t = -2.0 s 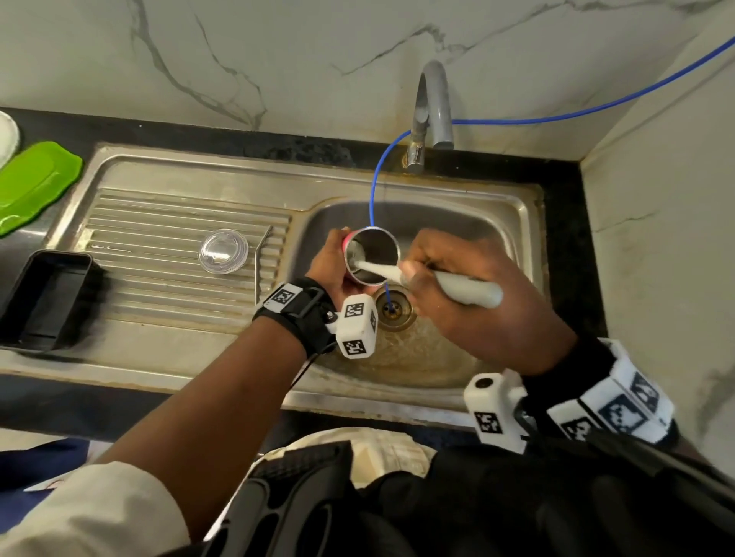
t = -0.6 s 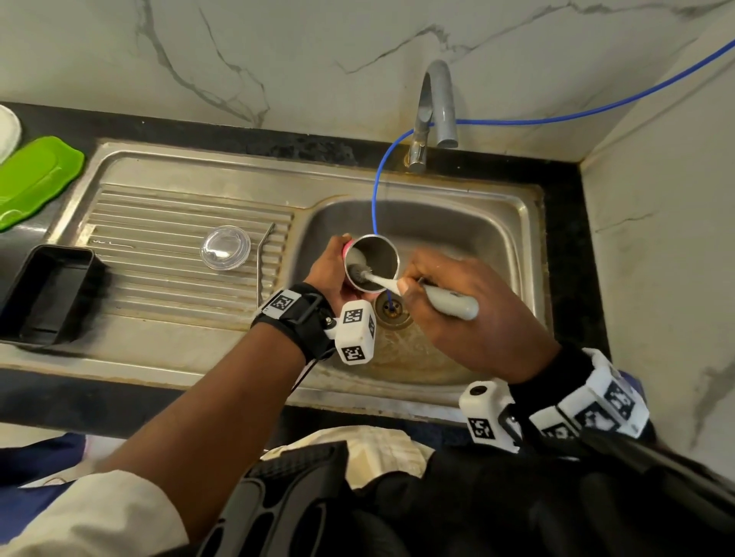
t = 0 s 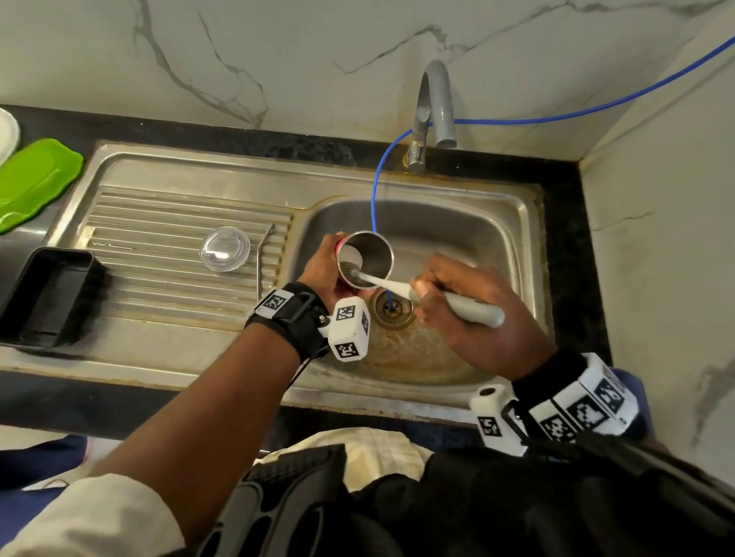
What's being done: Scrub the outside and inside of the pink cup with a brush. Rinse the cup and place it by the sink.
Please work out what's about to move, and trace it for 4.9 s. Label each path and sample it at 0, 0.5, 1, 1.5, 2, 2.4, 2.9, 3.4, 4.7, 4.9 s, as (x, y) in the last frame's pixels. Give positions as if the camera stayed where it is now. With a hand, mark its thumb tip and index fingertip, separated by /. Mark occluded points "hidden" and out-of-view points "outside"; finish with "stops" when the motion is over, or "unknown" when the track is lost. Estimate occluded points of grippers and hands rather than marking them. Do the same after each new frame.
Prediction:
pink steel cup: (363, 260) (370, 269) (354, 256) (387, 250) (404, 252) (401, 256) (367, 255) (363, 253) (434, 215) (431, 217)
white and grey bottle brush: (423, 295) (409, 295) (487, 279) (613, 221) (580, 243) stops
small metal tap handle: (411, 161) (411, 161) (411, 161) (411, 161) (411, 161) (411, 161) (411, 161) (413, 148) stops
left hand: (347, 234)/(374, 254) (354, 240)/(378, 262) (337, 230)/(366, 251) (375, 219)/(401, 238) (395, 218)/(415, 234) (392, 220)/(413, 236) (351, 220)/(371, 231) (348, 214)/(356, 228) (444, 214)/(421, 187) (448, 215)/(428, 190)
right hand: (422, 280)/(430, 300) (398, 279)/(409, 295) (504, 256)/(496, 272) (617, 230)/(609, 234) (587, 297)/(572, 248) (589, 278)/(582, 252) (398, 206)/(424, 159) (391, 203)/(412, 138) (417, 263)/(440, 217) (409, 270)/(441, 211)

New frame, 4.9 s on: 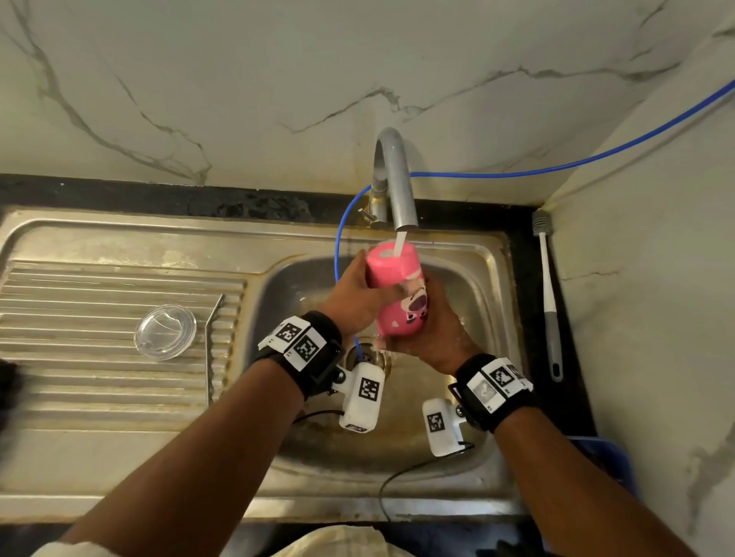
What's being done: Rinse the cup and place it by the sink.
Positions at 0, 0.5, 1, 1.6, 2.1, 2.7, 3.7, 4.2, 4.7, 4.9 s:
pink steel cup: (397, 287) (383, 274) (369, 278) (406, 272) (395, 268) (367, 280) (397, 277) (369, 285) (402, 299) (399, 294)
left hand: (416, 290)/(392, 256) (385, 269)/(353, 253) (355, 257)/(345, 260) (418, 272)/(385, 237) (399, 258)/(370, 236) (336, 274)/(347, 285) (395, 304)/(389, 244) (366, 329)/(335, 300) (357, 309)/(355, 277) (357, 234)/(352, 210)
right hand: (378, 348)/(407, 276) (381, 316)/(402, 267) (409, 237)/(390, 253) (431, 256)/(403, 278) (432, 251)/(396, 275) (358, 293)/(382, 234) (388, 315)/(412, 266) (388, 299)/(423, 233) (375, 323)/(406, 267) (374, 320)/(403, 265)

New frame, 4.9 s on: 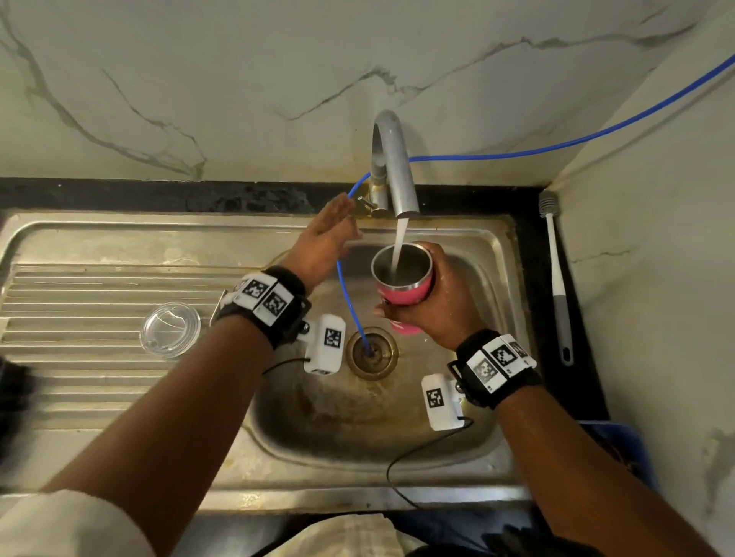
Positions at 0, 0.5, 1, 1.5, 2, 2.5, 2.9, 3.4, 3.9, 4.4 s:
pink steel cup: (403, 283) (410, 274) (413, 302) (394, 300) (390, 277) (384, 260) (393, 260) (413, 261) (395, 263) (400, 261)
left hand: (357, 223)/(352, 198) (368, 211)/(358, 195) (355, 285)/(356, 278) (393, 337)/(378, 295) (424, 273)/(380, 253) (359, 263)/(364, 274) (367, 249)/(397, 274) (340, 236)/(351, 251) (350, 193)/(356, 206) (363, 179)/(374, 201)
right hand: (378, 311)/(406, 253) (383, 301)/(414, 245) (388, 321)/(409, 274) (374, 307)/(406, 261) (415, 264)/(376, 302) (386, 256)/(405, 258) (366, 296)/(406, 223) (387, 290)/(414, 233) (378, 295)/(402, 234) (375, 297)/(404, 238)

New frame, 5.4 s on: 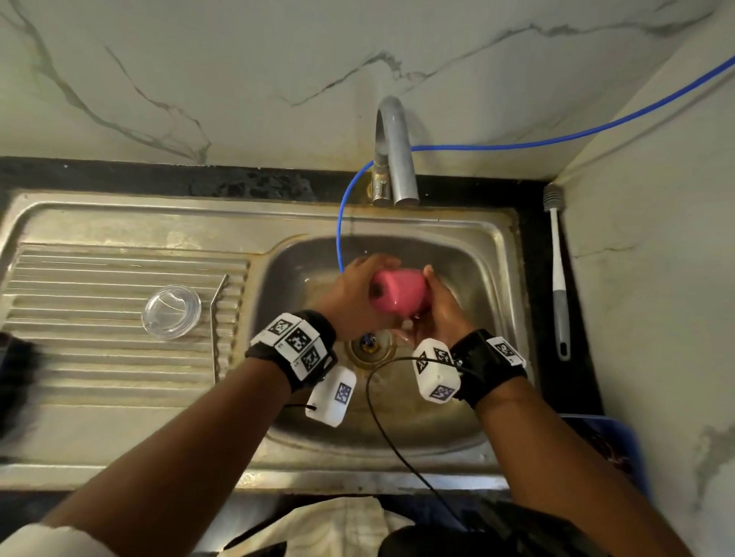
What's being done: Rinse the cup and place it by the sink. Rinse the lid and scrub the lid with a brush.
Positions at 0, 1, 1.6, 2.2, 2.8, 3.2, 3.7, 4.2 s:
pink steel cup: (401, 292) (386, 312) (365, 318) (194, 229) (155, 232) stops
clear round plastic lid: (171, 312) (171, 312) (171, 312) (171, 312) (175, 308) (205, 297) (346, 293) (421, 272)
left hand: (401, 326)/(395, 265) (407, 346)/(379, 258) (285, 328)/(280, 320) (180, 328)/(158, 292) (190, 336)/(160, 281) (219, 334)/(193, 276) (364, 323)/(340, 263) (376, 222)/(372, 205)
right hand: (423, 263)/(393, 297) (367, 360)/(385, 282) (338, 344)/(368, 299) (158, 260)/(191, 202) (126, 271)/(158, 208) (226, 267)/(230, 277) (355, 285)/(356, 283) (437, 266)/(433, 266)

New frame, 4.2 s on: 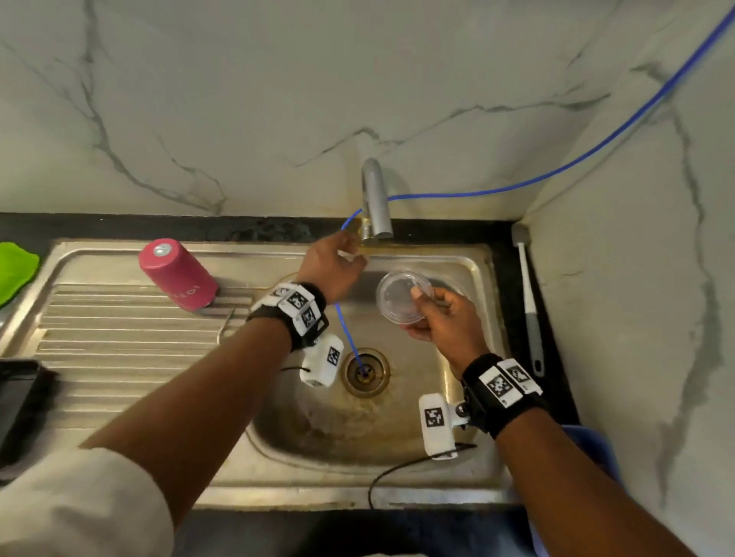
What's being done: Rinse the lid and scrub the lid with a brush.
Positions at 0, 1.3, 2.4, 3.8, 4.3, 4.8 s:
clear round plastic lid: (403, 297) (384, 283) (377, 273) (378, 268) (383, 278) (369, 274)
left hand: (364, 256)/(361, 243) (375, 261)/(377, 280) (358, 264)/(368, 270) (364, 247)/(345, 236) (393, 311)/(383, 251) (368, 296)/(369, 247)
right hand: (415, 291)/(414, 292) (402, 275)/(391, 285) (405, 258)/(376, 287) (398, 247)/(373, 258) (417, 253)/(376, 268) (377, 264)/(381, 255)

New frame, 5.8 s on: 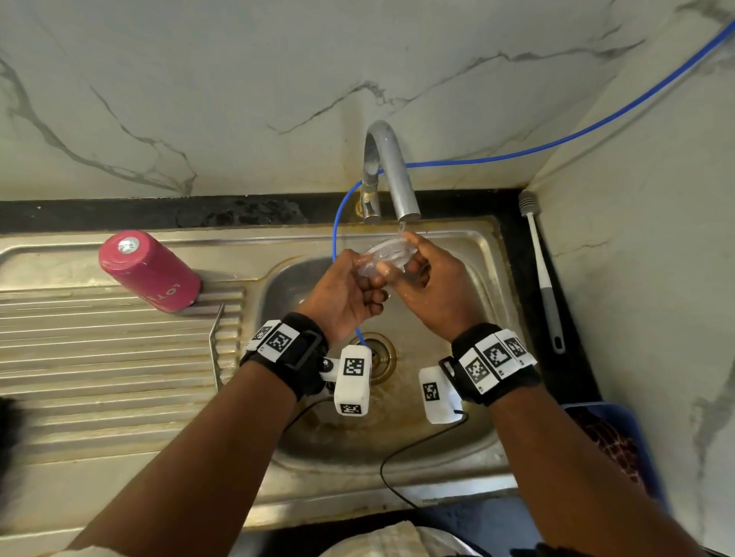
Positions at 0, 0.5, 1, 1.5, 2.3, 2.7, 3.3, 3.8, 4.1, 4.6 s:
clear round plastic lid: (386, 256) (389, 250) (401, 250) (389, 258) (397, 262) (385, 269) (397, 269) (387, 258) (391, 249) (382, 243)
left hand: (369, 260)/(387, 271) (404, 239)/(379, 237) (421, 278)/(392, 227) (398, 292)/(373, 245) (344, 273)/(343, 253) (368, 264)/(369, 251) (380, 231)/(388, 265) (359, 237)/(378, 245) (366, 237)/(381, 245) (352, 238)/(369, 236)
right hand: (387, 264)/(402, 232) (433, 241)/(389, 269) (440, 239)/(382, 267) (400, 250)/(409, 225) (376, 269)/(400, 235) (371, 260)/(383, 254) (427, 238)/(393, 291) (433, 227)/(384, 264) (437, 222)/(389, 259) (424, 220)/(385, 242)

